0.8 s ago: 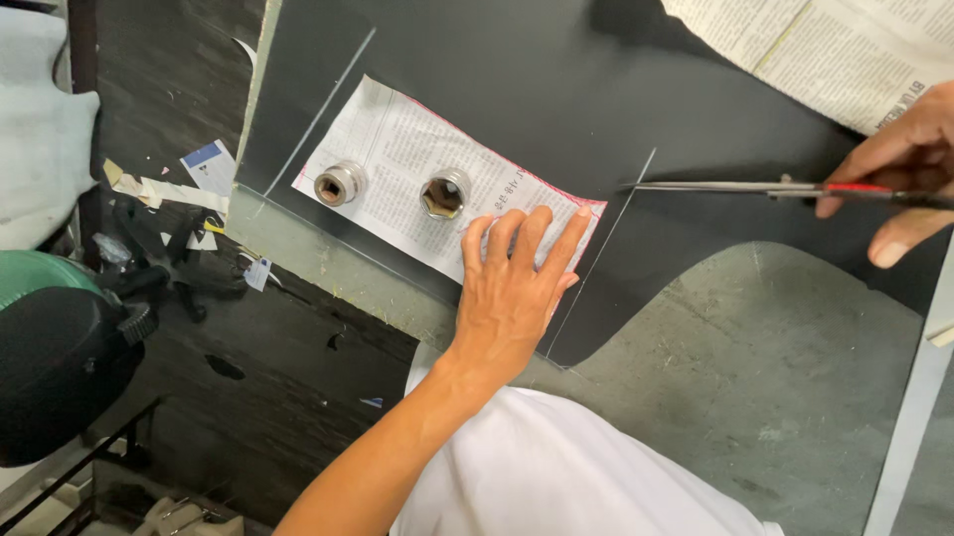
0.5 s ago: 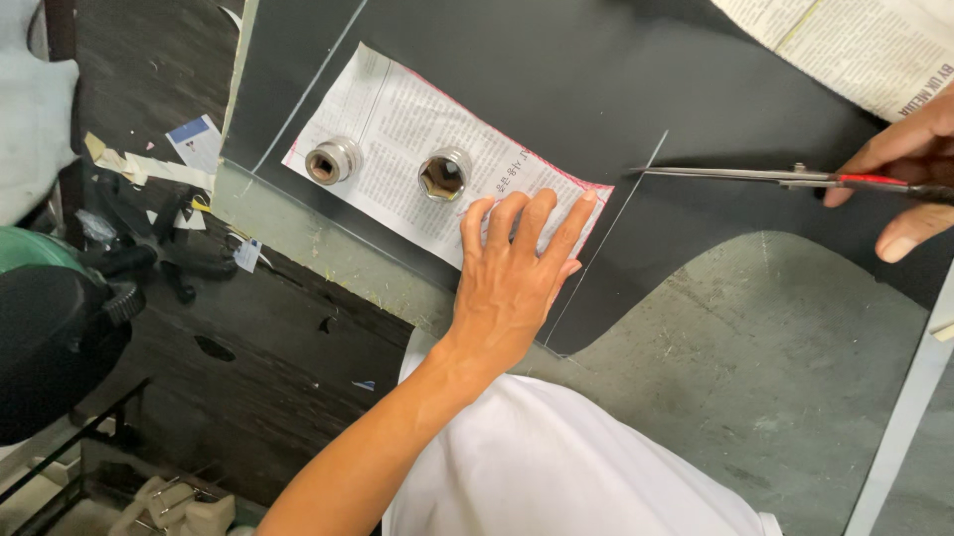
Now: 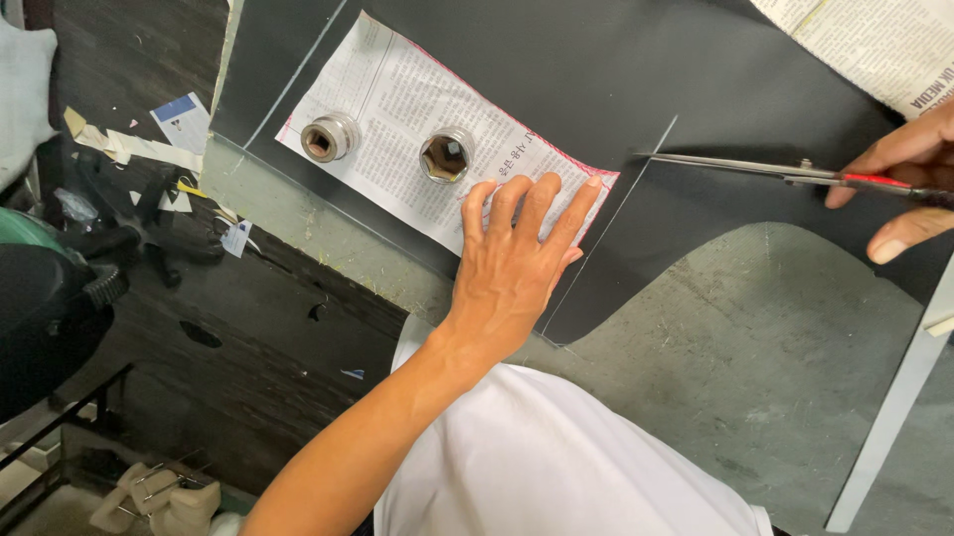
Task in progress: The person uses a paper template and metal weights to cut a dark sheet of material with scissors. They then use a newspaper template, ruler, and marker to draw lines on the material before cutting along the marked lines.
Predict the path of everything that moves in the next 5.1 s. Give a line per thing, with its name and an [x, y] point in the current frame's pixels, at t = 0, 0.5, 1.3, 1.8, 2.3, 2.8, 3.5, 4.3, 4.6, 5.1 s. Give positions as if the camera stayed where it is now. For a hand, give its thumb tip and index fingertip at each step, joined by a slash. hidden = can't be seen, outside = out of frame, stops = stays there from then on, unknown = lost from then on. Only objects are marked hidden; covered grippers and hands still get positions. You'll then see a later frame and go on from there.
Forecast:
scissors with red and black handles: [817, 176] [806, 173] [768, 194] [745, 206] [708, 207] [684, 204] [662, 190] [627, 181] [605, 172] [576, 158]
left hand: [575, 250]/[595, 183] [578, 252]/[595, 185] [580, 252]/[579, 196] [577, 255]/[567, 205] [576, 254]/[562, 211] [574, 254]/[560, 212] [518, 222]/[390, 90] [484, 207]/[382, 63] stops
right hand: [845, 251]/[821, 206] [842, 249]/[820, 205] [806, 264]/[799, 222] [771, 287]/[774, 241] [720, 291]/[726, 243] [686, 286]/[705, 242] [661, 273]/[693, 220] [621, 262]/[649, 209] [599, 256]/[617, 193] [575, 246]/[604, 192]

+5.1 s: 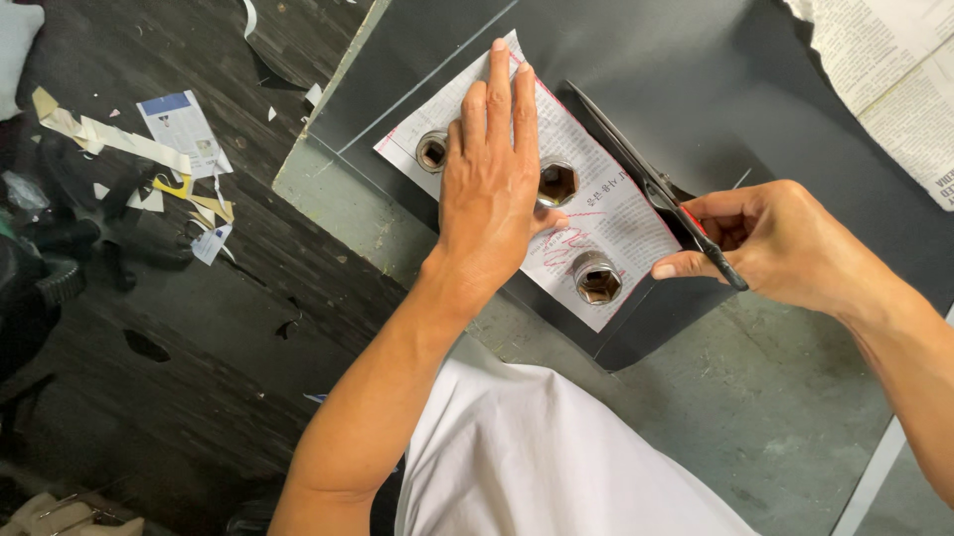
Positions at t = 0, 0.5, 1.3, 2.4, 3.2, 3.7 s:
scissors with red and black handles: [662, 194] [643, 181] [602, 177] [565, 152] [465, 392] [276, 311]
left hand: [561, 223]/[519, 67] [561, 228]/[512, 70] [516, 179]/[512, 71] [530, 187]/[505, 66] [361, 132]/[360, 65] [311, 189]/[288, 182]
right hand: [655, 271]/[673, 229] [628, 262]/[651, 240] [585, 255]/[596, 235] [542, 216]/[545, 203] [426, 449]/[451, 419] [210, 350]/[244, 320]

